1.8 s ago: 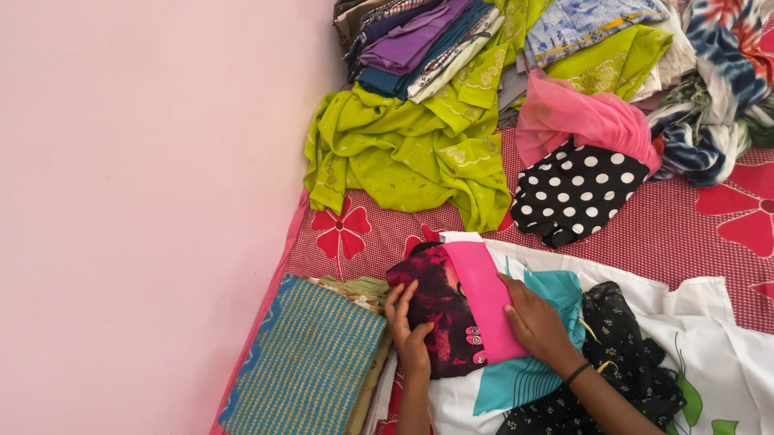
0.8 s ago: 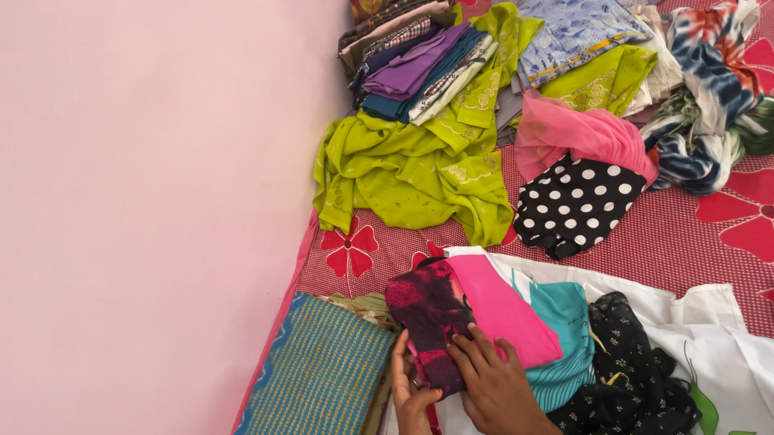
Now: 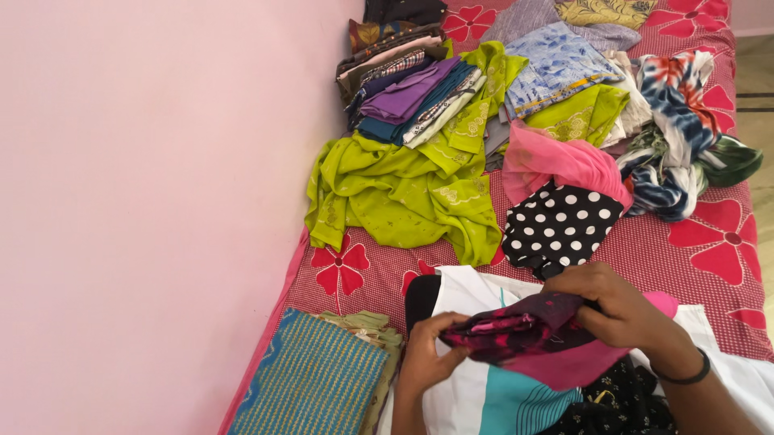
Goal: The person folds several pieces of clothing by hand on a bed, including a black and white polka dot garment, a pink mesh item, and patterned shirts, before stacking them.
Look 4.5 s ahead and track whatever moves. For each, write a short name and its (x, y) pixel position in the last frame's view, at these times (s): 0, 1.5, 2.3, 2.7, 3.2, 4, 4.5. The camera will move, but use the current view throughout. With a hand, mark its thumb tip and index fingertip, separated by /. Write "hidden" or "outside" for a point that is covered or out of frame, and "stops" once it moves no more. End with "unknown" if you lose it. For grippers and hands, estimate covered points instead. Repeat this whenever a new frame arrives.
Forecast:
pink shirt with dark print: (544, 336) (453, 340) (466, 342) stops
left hand: (468, 352)/(471, 323) (437, 357)/(417, 311) (432, 359)/(417, 313) stops
right hand: (579, 318)/(548, 298) (476, 332)/(478, 291) (513, 302)/(512, 296) (492, 288)/(497, 291) (515, 297)/(517, 297) (512, 281)/(518, 283) (505, 287)/(510, 291)

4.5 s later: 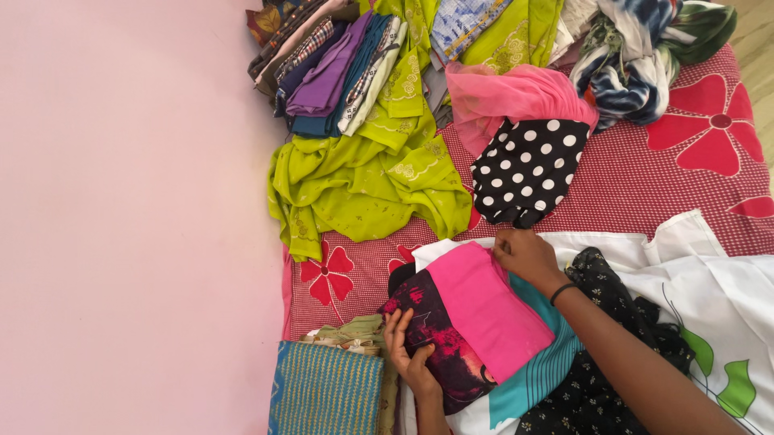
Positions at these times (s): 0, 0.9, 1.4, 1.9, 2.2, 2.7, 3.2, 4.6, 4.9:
pink shirt with dark print: (466, 325) (466, 331) (464, 330) (461, 329) (461, 329) (461, 331) (466, 336) (463, 342) (463, 341)
right hand: (494, 248)/(500, 250) (524, 304)/(542, 310) (539, 305)/(541, 303) (537, 326)/(545, 325) (546, 325)/(555, 325) (547, 327)/(560, 330) (531, 313)/(539, 309) (467, 347)/(459, 298) (473, 343)/(459, 298)

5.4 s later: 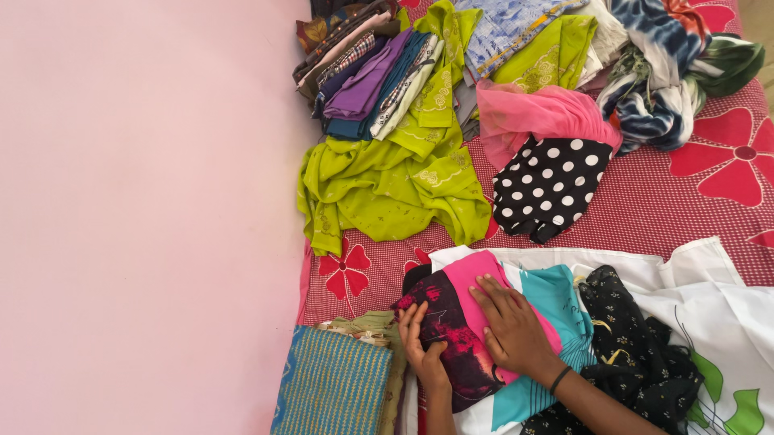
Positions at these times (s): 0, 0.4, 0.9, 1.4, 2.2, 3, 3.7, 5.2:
pink shirt with dark print: (473, 329) (472, 328) (465, 330) (474, 325) (487, 306) (349, 409) (345, 371) (345, 371)
polka dot dress with pink mesh skirt: (549, 160) (549, 160) (549, 160) (549, 160) (549, 160) (549, 160) (549, 160) (567, 162)
left hand: (445, 344)/(426, 303) (445, 345)/(426, 303) (444, 350)/(408, 310) (433, 387)/(402, 342) (452, 341)/(403, 301) outside (558, 339)/(577, 305) (593, 324)/(607, 291)
right hand: (485, 330)/(474, 286) (485, 329)/(473, 286) (493, 327)/(478, 287) (550, 307)/(535, 298) (551, 300)/(538, 295) (562, 289)/(545, 283) (606, 337)/(588, 317) (584, 173)/(587, 172)

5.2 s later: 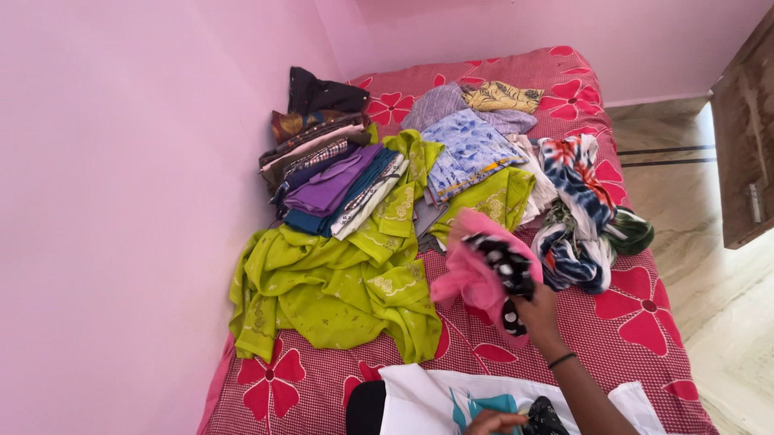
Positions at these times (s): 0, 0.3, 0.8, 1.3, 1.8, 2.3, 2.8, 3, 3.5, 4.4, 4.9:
polka dot dress with pink mesh skirt: (490, 275) (592, 347) outside outside (596, 432) outside outside outside (578, 430) outside (527, 298)
left hand: outside/(523, 404) (508, 425)/(487, 355) outside/(549, 432) (536, 398)/(561, 349) outside/(560, 391) outside/(563, 415) outside/(536, 434) (543, 428)/(533, 424) outside/(549, 431) (385, 428)/(390, 413) (386, 393)/(343, 371)
right hand: (506, 291)/(509, 290) (593, 409)/(608, 390) outside outside outside outside outside outside outside outside outside/(769, 392)

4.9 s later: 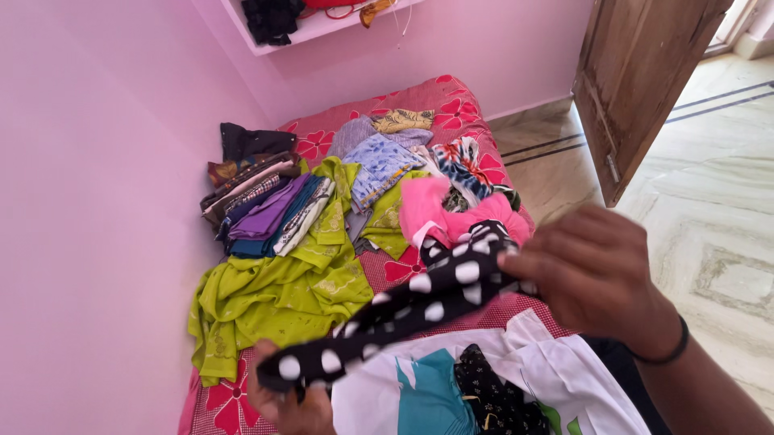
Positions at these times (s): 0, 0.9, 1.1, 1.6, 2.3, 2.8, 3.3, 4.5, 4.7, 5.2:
polka dot dress with pink mesh skirt: (441, 268) (512, 398) (510, 395) (497, 391) (487, 388) (497, 372) (494, 360) (509, 384) (507, 375) (524, 377)
left hand: (308, 361)/(269, 355) outside outside outside outside (467, 363)/(483, 336) (480, 416)/(503, 393) outside/(475, 412) outside/(469, 382) (511, 427)/(518, 371)
right hand: (530, 262)/(506, 257) outside outside/(516, 417) (479, 367)/(476, 348) outside outside outside outside/(523, 416) outside/(524, 414) (567, 412)/(536, 381)

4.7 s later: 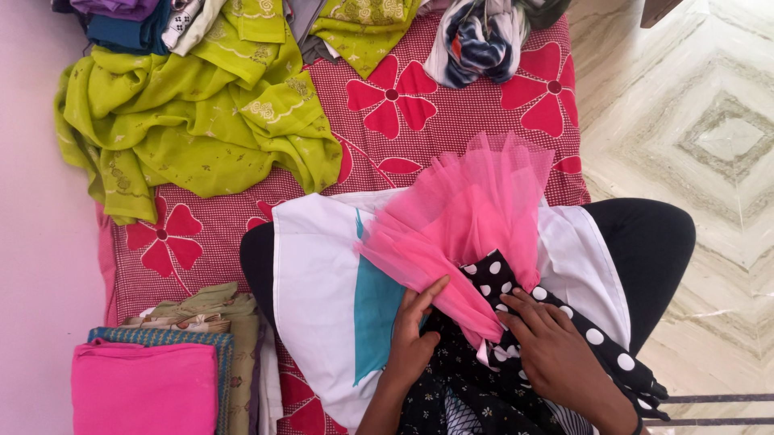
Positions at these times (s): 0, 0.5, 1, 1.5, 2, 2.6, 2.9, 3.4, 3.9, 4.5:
polka dot dress with pink mesh skirt: (490, 272) (507, 274) (496, 269) (492, 273) (486, 279) (488, 277) (483, 275) (491, 281) (480, 265) (447, 240)
left hand: (433, 340)/(445, 276) (478, 318)/(502, 266) (481, 314)/(494, 263) (475, 314)/(493, 262) (462, 308)/(477, 272) (461, 321)/(494, 286) (459, 316)/(485, 281) (458, 317)/(477, 271) (461, 330)/(478, 275) (456, 309)/(461, 287)
right hand: (529, 352)/(498, 311) (547, 316)/(520, 280) (518, 218)/(514, 198) (508, 212)/(498, 195) (457, 260)/(441, 249) (484, 257)/(464, 226) (594, 335)/(598, 313) (626, 402)/(636, 380) (616, 305)/(585, 280) (486, 287)/(465, 233)

